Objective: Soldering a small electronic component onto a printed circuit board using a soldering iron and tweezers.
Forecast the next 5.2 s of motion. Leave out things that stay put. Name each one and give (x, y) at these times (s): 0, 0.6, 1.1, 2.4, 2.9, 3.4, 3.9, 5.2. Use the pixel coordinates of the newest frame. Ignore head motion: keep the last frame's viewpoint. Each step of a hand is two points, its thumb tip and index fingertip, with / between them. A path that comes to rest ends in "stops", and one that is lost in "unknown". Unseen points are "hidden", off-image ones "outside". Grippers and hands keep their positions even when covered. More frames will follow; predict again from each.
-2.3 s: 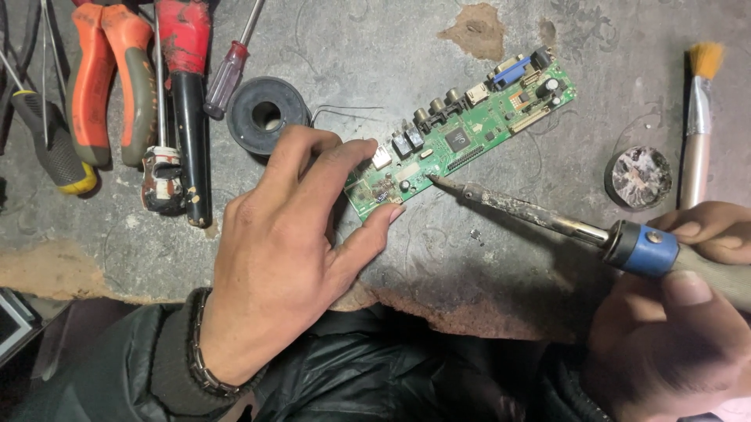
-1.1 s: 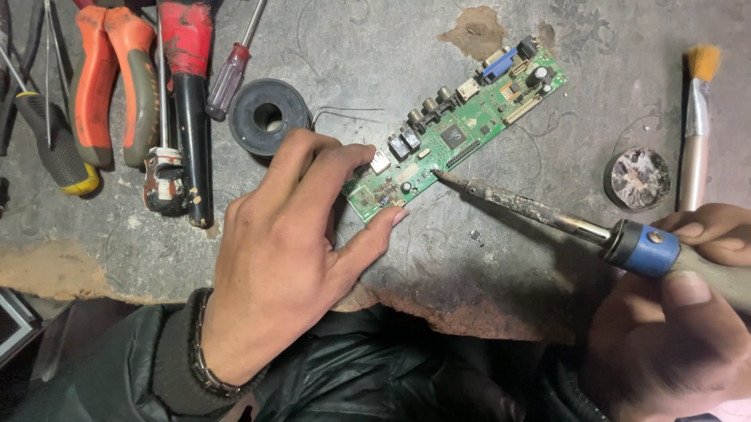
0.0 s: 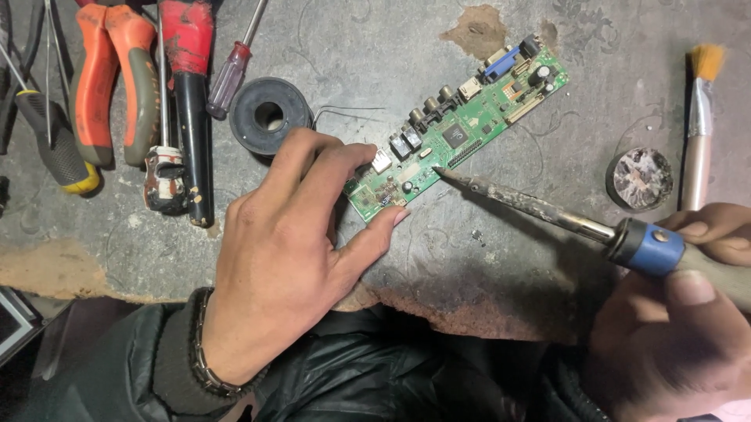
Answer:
blue-handled soldering iron: (644, 247) (638, 246) (645, 250) (642, 249) (658, 257) (645, 252) stops
right hand: (700, 294)/(715, 250) (694, 284)/(702, 252) (699, 295)/(712, 257) (698, 295)/(714, 249) (710, 293)/(701, 300) (697, 294)/(718, 255) (703, 292)/(694, 290) (698, 297)/(719, 257)

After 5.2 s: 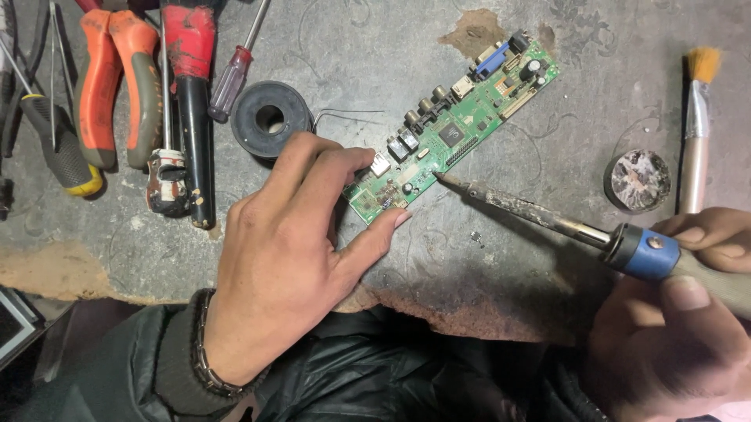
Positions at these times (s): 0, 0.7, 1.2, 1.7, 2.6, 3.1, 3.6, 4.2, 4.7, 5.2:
blue-handled soldering iron: (641, 252) (721, 294) outside outside outside outside outside outside (730, 201) outside

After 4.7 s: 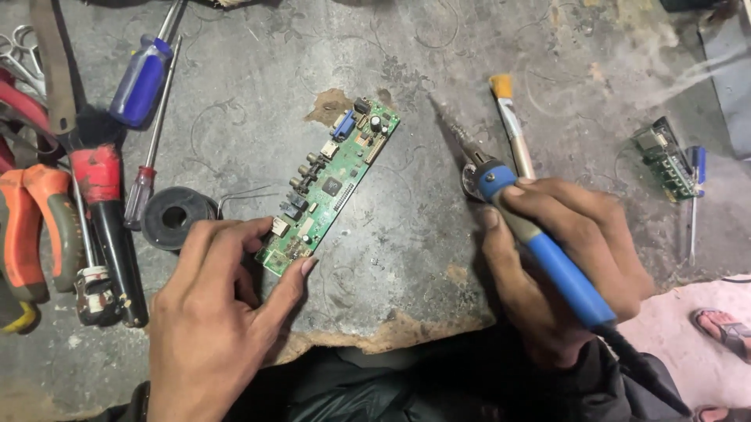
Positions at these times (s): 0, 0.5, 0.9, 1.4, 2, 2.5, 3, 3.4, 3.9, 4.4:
blue-handled soldering iron: (495, 182) (547, 186) (458, 222) (478, 243) (479, 243) (476, 242) (495, 245) (479, 247) (484, 243) (476, 246)
green printed circuit board: (330, 188) (324, 189) (319, 184) (292, 184) stops
left hand: (304, 264)/(268, 227) (300, 266)/(267, 229) (293, 259)/(260, 217) (283, 259)/(242, 226) (284, 254)/(238, 218) stops
right hand: (494, 206)/(515, 197) (547, 212)/(580, 210) (481, 264)/(511, 233) (498, 266)/(521, 232) (503, 263)/(520, 231) (496, 259)/(516, 233) (522, 270)/(537, 234) (494, 247)/(513, 248) (509, 262)/(523, 234) (495, 248)/(513, 243)

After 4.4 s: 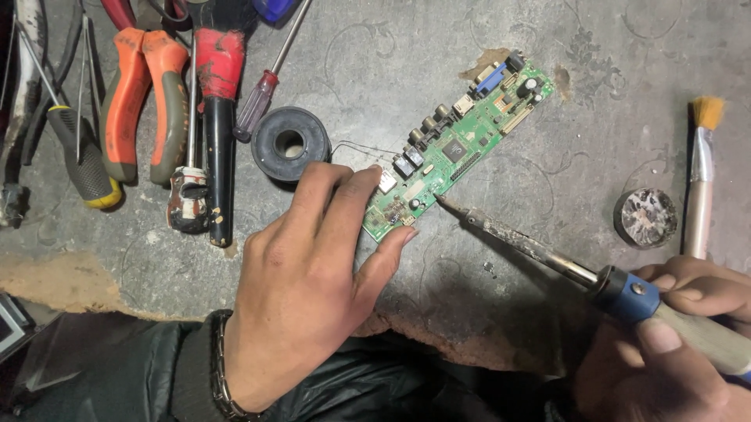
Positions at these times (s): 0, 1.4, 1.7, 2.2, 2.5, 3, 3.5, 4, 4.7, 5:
blue-handled soldering iron: (624, 294) (645, 292) (625, 292) (634, 294) (621, 290) (618, 290) (619, 286) (620, 292) (620, 290) (625, 288)
right hand: (660, 309)/(677, 308) (677, 336)/(708, 301) (658, 313)/(674, 312) (664, 322)/(674, 321) (655, 317)/(675, 305) (653, 312)/(650, 329) (655, 313)/(655, 318) (657, 328)/(679, 308) (647, 304)/(664, 313) (667, 319)/(679, 304)

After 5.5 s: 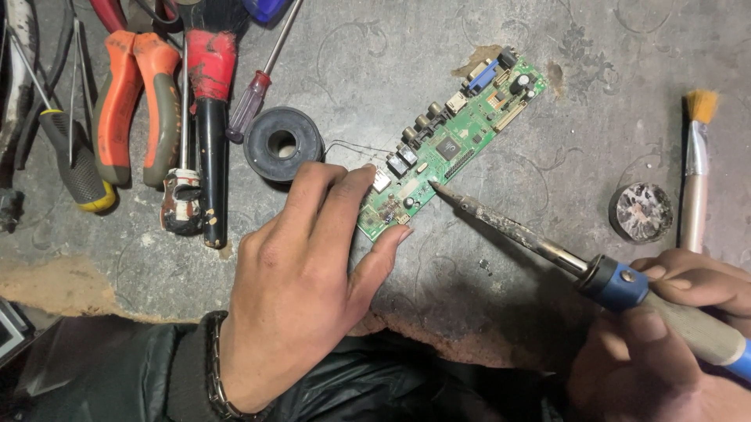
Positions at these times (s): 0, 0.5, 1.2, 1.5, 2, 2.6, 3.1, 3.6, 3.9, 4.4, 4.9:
blue-handled soldering iron: (613, 284) (611, 283) (615, 287) (614, 286) (627, 292) (635, 296) (621, 287) (619, 289) (620, 285) (617, 288) (627, 295)
right hand: (642, 297)/(641, 313) (647, 296)/(641, 310) (649, 297)/(664, 302) (647, 299)/(651, 314) (654, 296)/(652, 332) (666, 314)/(688, 305) (663, 317)/(678, 303) (656, 312)/(677, 300) (654, 314)/(670, 310) (650, 301)/(660, 313) (668, 310)/(682, 303)

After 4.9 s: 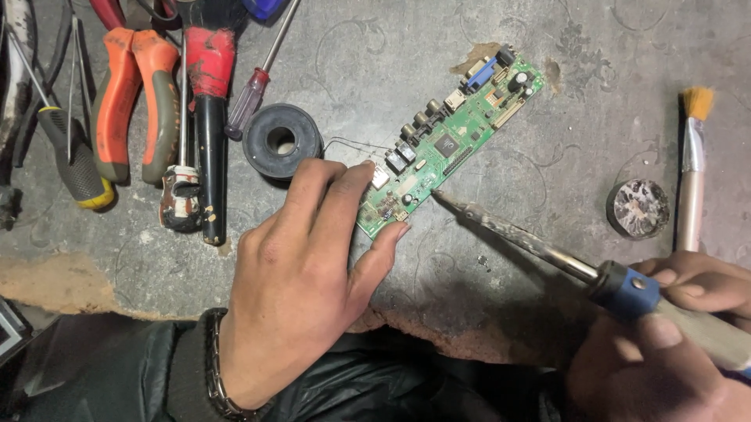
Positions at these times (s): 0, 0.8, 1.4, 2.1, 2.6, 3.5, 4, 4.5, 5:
blue-handled soldering iron: (624, 291) (620, 287) (612, 283) (608, 282) (616, 285) (612, 286) (631, 293) (614, 287) (613, 289)
right hand: (665, 306)/(679, 299) (655, 299)/(678, 299) (651, 297)/(642, 314) (642, 303)/(628, 324) (650, 299)/(635, 327) (645, 300)/(633, 321) (647, 295)/(664, 314) (647, 299)/(627, 333) (644, 303)/(623, 332)

